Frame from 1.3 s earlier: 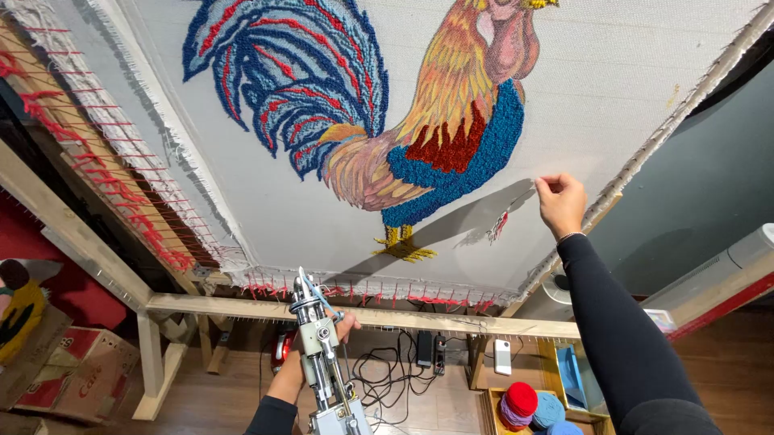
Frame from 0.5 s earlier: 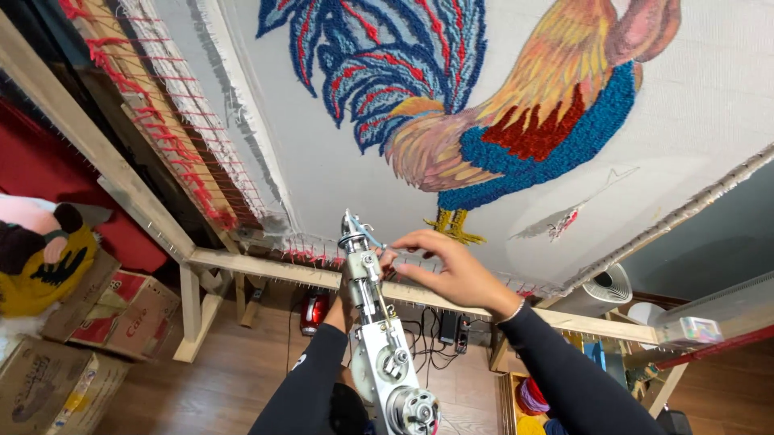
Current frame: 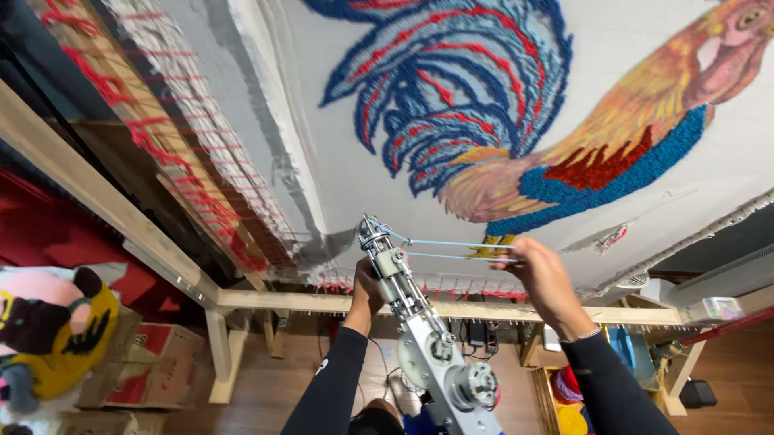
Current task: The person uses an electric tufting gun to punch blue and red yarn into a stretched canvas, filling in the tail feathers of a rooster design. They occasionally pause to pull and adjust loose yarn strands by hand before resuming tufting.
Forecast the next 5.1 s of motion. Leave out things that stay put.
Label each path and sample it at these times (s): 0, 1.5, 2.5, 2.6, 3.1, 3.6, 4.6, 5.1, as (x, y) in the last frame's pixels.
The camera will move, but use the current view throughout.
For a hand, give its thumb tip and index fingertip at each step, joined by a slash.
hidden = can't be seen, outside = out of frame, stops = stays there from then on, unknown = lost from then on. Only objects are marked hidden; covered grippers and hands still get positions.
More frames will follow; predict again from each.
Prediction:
electric tufting gun: (429, 344) (438, 255) (462, 248) (452, 233) (442, 213) (442, 230) (466, 168) (460, 160)
light blue yarn strand: (460, 245) (467, 207) (410, 150) (406, 146) (387, 151) (389, 146) (368, 193) (360, 189)
left hand: (391, 262)/(400, 255) (386, 198)/(388, 198) (402, 195)/(400, 198) (399, 192)/(398, 194) (400, 205)/(397, 201) (396, 199)/(392, 199) (404, 134)/(397, 147) (399, 133)/(393, 145)
right hand: (518, 248)/(509, 257) (537, 251)/(528, 255) (509, 293)/(483, 287) (502, 265)/(455, 250) (443, 233)/(449, 246) (416, 266)/(421, 275) (434, 219)/(438, 212) (425, 207)/(431, 203)

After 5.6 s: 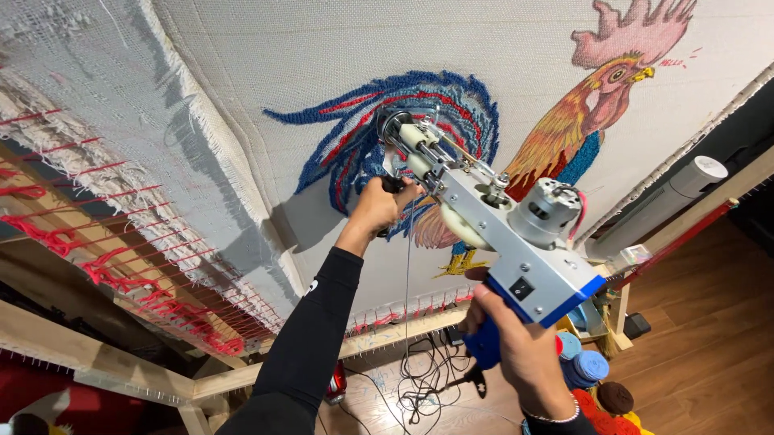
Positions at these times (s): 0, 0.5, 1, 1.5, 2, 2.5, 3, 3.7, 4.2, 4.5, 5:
electric tufting gun: (493, 227) (492, 219) (495, 214) (501, 211) (513, 219) (556, 247) (517, 262) (397, 277) (398, 272) (401, 272) (400, 279)
light blue yarn strand: (408, 266) (405, 263) (402, 259) (399, 262) (402, 268) (443, 294) (413, 294) (359, 354) stops
left hand: (419, 187)/(413, 191) (411, 178)/(410, 175) (412, 175)/(410, 172) (420, 172)/(415, 174) (434, 182)/(429, 172) (468, 209)/(462, 191) (419, 243)/(413, 247) (333, 272)/(336, 262) (327, 267)/(327, 273) (327, 265)/(329, 271) (329, 269)/(331, 280)
right hand: (479, 289)/(472, 278) (475, 283)/(465, 280) (479, 276)/(467, 275) (482, 275)/(472, 273) (500, 289)/(484, 274) (562, 331)/(546, 311) (558, 331)/(531, 304) (398, 133)/(400, 129) (400, 133)/(402, 134) (408, 131)/(413, 129) (401, 114)/(404, 113)

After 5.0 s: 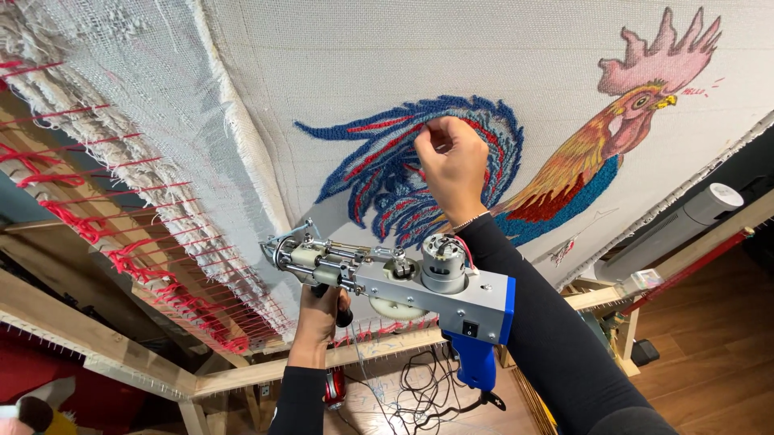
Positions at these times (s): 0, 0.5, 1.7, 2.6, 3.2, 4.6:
electric tufting gun: (409, 291) (404, 298) (407, 311) (417, 313) (422, 329) (564, 307)
light blue yarn strand: (360, 362) (357, 364) (359, 371) (365, 382) (376, 407) (436, 324)
left hand: (339, 276)/(339, 287) (331, 280)/(332, 285) (333, 288)/(333, 292) (340, 301)/(339, 304) (342, 327)/(341, 328) (461, 259)/(459, 257)
right hand: (423, 130)/(427, 129) (425, 135)/(431, 139) (428, 141)/(439, 132) (420, 176)/(427, 166) (418, 211)/(426, 211) (577, 381)/(573, 369)

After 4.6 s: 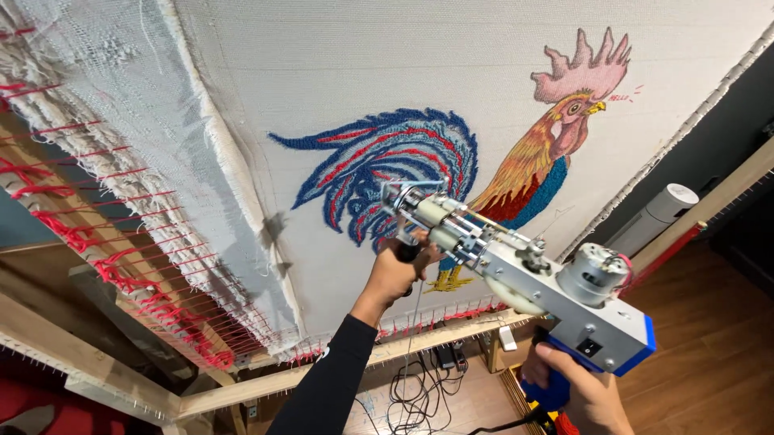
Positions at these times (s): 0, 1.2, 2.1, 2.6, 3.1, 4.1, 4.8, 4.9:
electric tufting gun: (526, 284) (493, 241) (486, 241) (486, 244) (448, 244) (451, 232) (489, 254) (493, 257)
light blue yarn strand: (416, 312) (391, 289) (391, 287) (392, 288) (382, 277) (372, 277) (397, 291) (395, 294)
left hand: (434, 250)/(433, 249) (412, 228)/(417, 235) (413, 227)/(406, 238) (414, 228)/(411, 232) (393, 204)/(392, 209) (385, 199)/(387, 196) (418, 223)/(418, 227) (420, 226)/(420, 224)
right hand: (542, 348)/(539, 339) (509, 305)/(496, 296) (491, 304)/(491, 298) (489, 306)/(488, 300) (436, 296)/(438, 288) (431, 291)/(426, 287) (485, 326)/(466, 308) (488, 328)/(472, 309)

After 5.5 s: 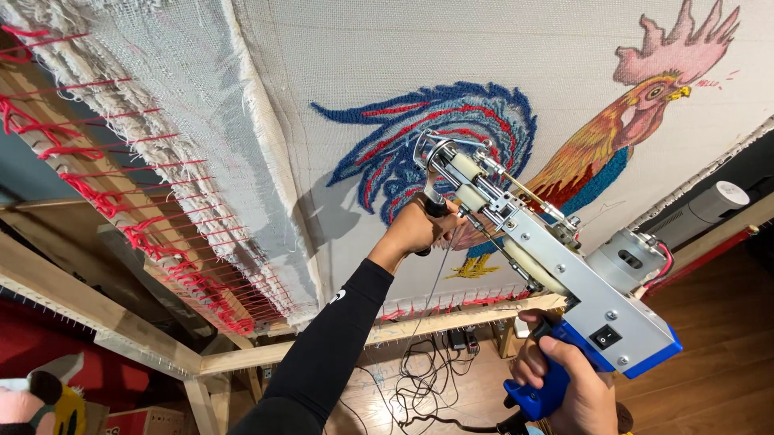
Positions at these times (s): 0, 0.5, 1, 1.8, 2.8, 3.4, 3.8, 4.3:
electric tufting gun: (556, 257) (557, 257) (546, 251) (505, 229) (511, 224) (518, 221) (531, 225) (574, 250)
light blue yarn strand: (435, 280) (433, 279) (427, 280) (417, 265) (409, 266) (414, 263) (430, 269) (454, 282)
left hand: (464, 220)/(459, 222) (465, 220)/(456, 231) (461, 221)/(453, 225) (441, 189)/(437, 195) (435, 188)/(435, 187) (450, 179)/(448, 185) (462, 183)/(447, 183) (480, 198)/(478, 204)
right hand: (548, 341)/(525, 318) (549, 340)/(532, 315) (541, 332)/(523, 311) (500, 295)/(497, 281) (489, 298)/(477, 289) (502, 293)/(493, 283) (516, 301)/(501, 282) (574, 337)/(557, 308)

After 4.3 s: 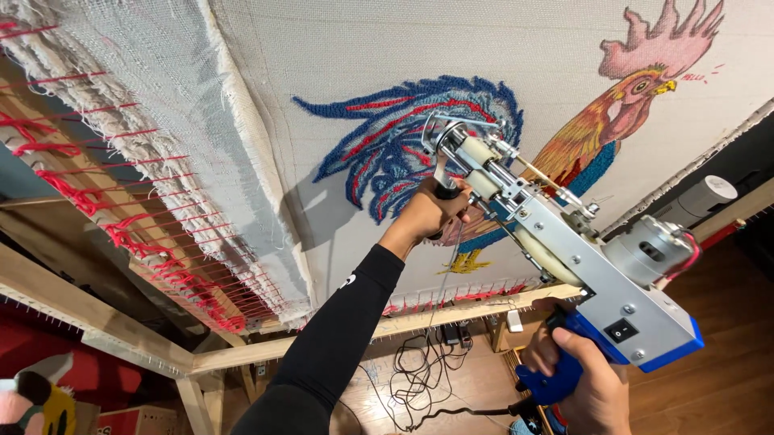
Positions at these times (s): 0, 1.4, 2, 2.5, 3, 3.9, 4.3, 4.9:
electric tufting gun: (562, 245) (568, 252) (557, 246) (555, 234) (552, 225) (514, 207) (523, 205) (556, 222)
light blue yarn strand: (445, 278) (446, 280) (436, 278) (433, 276) (429, 272) (420, 258) (420, 257) (441, 265)
left hand: (470, 193)/(469, 199) (429, 184)/(436, 183) (466, 212)/(466, 211) (466, 210)/(460, 214) (462, 208)/(455, 205) (432, 177)/(432, 174) (437, 171)/(434, 171) (465, 190)/(466, 161)
right hand: (561, 332)/(545, 302) (570, 341)/(555, 313) (562, 334)/(546, 304) (557, 321)/(539, 295) (550, 309)/(527, 288) (498, 285)/(487, 274) (508, 282)/(494, 273) (551, 310)/(522, 285)

